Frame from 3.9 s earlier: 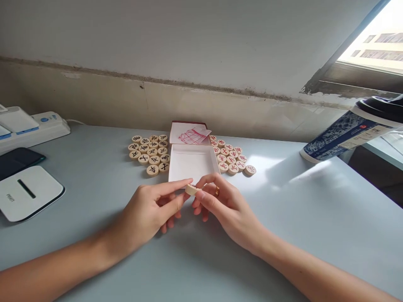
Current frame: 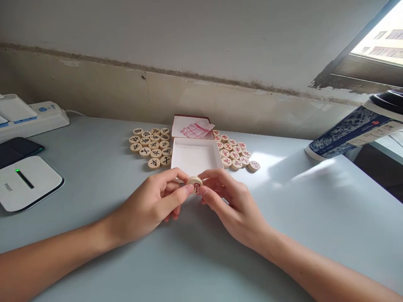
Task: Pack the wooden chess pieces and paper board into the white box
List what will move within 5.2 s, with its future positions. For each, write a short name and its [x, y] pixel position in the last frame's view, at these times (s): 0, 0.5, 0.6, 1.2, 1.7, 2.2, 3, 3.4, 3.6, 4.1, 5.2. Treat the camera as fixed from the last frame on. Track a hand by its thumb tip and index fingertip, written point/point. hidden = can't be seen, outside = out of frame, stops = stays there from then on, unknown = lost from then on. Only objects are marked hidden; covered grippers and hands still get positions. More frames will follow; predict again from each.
wooden chess piece with red horse character: [195, 185] [195, 185] [195, 184] [196, 181] [195, 180] [198, 187] [210, 169] [208, 175] [208, 174] [218, 175] hidden
left hand: [195, 186]/[193, 192] [196, 188]/[193, 191] [196, 188]/[193, 191] [190, 175]/[185, 200] [193, 184]/[186, 202] [194, 183]/[192, 197] [190, 184]/[192, 176] [180, 192]/[196, 180] [178, 189]/[195, 178] [169, 189]/[191, 182] [167, 188]/[187, 182]
right hand: [201, 187]/[198, 187] [200, 186]/[198, 191] [200, 186]/[198, 191] [201, 188]/[201, 187] [201, 187]/[206, 189] [203, 193]/[203, 191] [215, 178]/[212, 182] [214, 175]/[215, 181] [207, 182]/[205, 177] [206, 186]/[210, 186] [206, 185]/[212, 182]

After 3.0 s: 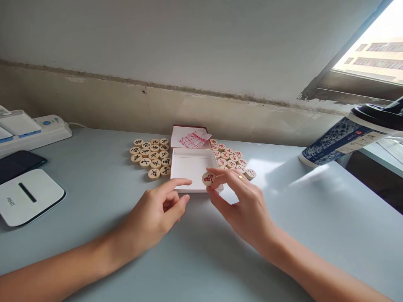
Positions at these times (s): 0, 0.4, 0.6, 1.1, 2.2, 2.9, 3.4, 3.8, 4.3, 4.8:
wooden chess piece with red horse character: [208, 179] [207, 184] [207, 183] [217, 185] hidden hidden hidden hidden [214, 187] [214, 187]
wooden chess piece with red soldier character: [224, 171] [224, 171] [224, 171] [224, 171] [224, 171] [224, 171] [224, 171] [224, 171] [224, 171] [227, 179]
left hand: [189, 195]/[191, 186] [180, 202]/[195, 190] [178, 200]/[194, 188] [169, 199]/[191, 192] [167, 199]/[186, 192] [168, 198]/[187, 191] [169, 198]/[187, 191] [167, 198]/[186, 191] [175, 197]/[187, 188] [181, 206]/[192, 196]
right hand: [213, 188]/[211, 193] [212, 185]/[213, 190] [206, 192]/[204, 186] [204, 195]/[209, 196] [205, 195]/[211, 191] [203, 199]/[210, 197] [208, 197]/[213, 197] [213, 198]/[216, 198] [246, 189]/[230, 177] [234, 187]/[230, 192]

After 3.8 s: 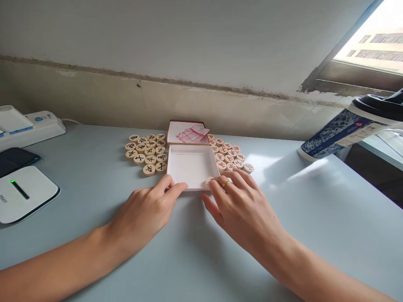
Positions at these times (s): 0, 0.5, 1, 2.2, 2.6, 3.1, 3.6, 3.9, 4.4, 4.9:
wooden chess piece with red soldier character: [222, 165] [222, 165] [223, 174] [190, 198] [191, 195] [192, 194] [192, 193] [194, 196] [193, 201] [192, 200]
left hand: [163, 194]/[183, 186] [171, 192]/[183, 183] [177, 201]/[188, 190] [186, 194]/[184, 200] [186, 194]/[178, 215] [190, 197]/[179, 214] [189, 196]/[178, 210] [190, 198]/[185, 206] [189, 194]/[171, 213] [191, 200]/[186, 208]
right hand: [209, 192]/[213, 192] [243, 183]/[227, 172] [231, 181]/[227, 186] [193, 204]/[200, 207] [195, 204]/[199, 201] [192, 204]/[199, 200] [195, 203]/[195, 191] [196, 206]/[201, 199] [201, 210]/[203, 205] [191, 214]/[200, 208]

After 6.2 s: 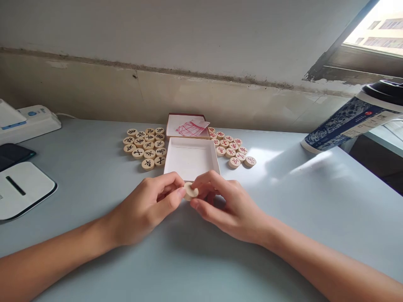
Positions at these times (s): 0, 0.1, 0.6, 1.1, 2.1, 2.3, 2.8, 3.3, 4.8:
wooden chess piece with red soldier character: [191, 190] [191, 191] [191, 189] [193, 187] [192, 185] [193, 185] [200, 170] [197, 177] [189, 174]
wooden chess piece with red soldier character: [234, 163] [234, 163] [234, 163] [234, 163] [234, 163] [234, 163] [234, 163] [234, 163] [197, 188]
left hand: [188, 187]/[182, 202] [188, 190]/[184, 202] [188, 193]/[187, 199] [190, 192]/[186, 202] [191, 188]/[188, 192] [190, 189]/[189, 193] [184, 203]/[194, 202] [180, 196]/[192, 191] [189, 199]/[187, 212]
right hand: [193, 204]/[194, 196] [194, 201]/[196, 197] [197, 201]/[191, 187] [201, 195]/[198, 193] [197, 195]/[201, 180] [197, 196]/[199, 186] [205, 177]/[200, 176] [202, 184]/[200, 183] [205, 197]/[199, 204]

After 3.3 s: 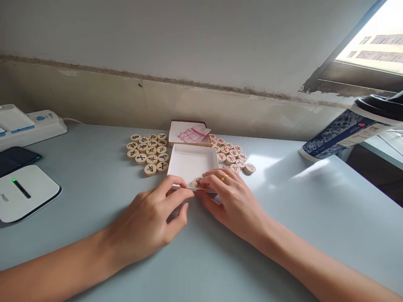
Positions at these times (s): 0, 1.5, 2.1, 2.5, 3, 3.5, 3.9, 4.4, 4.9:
wooden chess piece with red soldier character: [235, 169] [200, 194] [188, 193] [188, 200] [189, 205] [195, 205] [188, 198] [191, 191] [192, 193]
left hand: [182, 202]/[194, 197] [191, 205]/[189, 218] [186, 188]/[185, 205] [179, 179]/[171, 210] [187, 190]/[176, 225] [193, 198]/[173, 220] [191, 195]/[187, 204] [193, 196]/[196, 194] [192, 190]/[179, 213]
right hand: [203, 190]/[201, 189] [207, 204]/[201, 210] [196, 198]/[194, 201] [193, 207]/[200, 211] [199, 218]/[199, 210] [205, 210]/[201, 206] [198, 215]/[199, 209] [199, 198]/[195, 197] [200, 202]/[200, 200]

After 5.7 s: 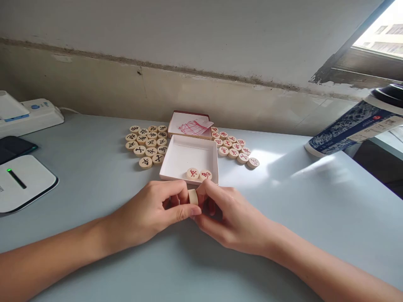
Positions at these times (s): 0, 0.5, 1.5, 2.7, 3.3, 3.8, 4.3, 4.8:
wooden chess piece with red soldier character: [193, 197] [192, 198] [194, 187] [192, 190] [193, 185] [195, 190] [194, 190] [196, 186]
left hand: [200, 207]/[179, 217] [197, 206]/[176, 215] [189, 186]/[180, 210] [187, 181]/[175, 209] [192, 184]/[179, 205] [193, 184]/[179, 207] [197, 200]/[187, 201] [189, 183]/[171, 206]
right hand: [199, 214]/[205, 212] [201, 214]/[206, 214] [196, 197]/[196, 205] [199, 193]/[189, 192] [201, 192]/[189, 177] [204, 198]/[198, 193] [203, 195]/[201, 191] [203, 195]/[196, 189]

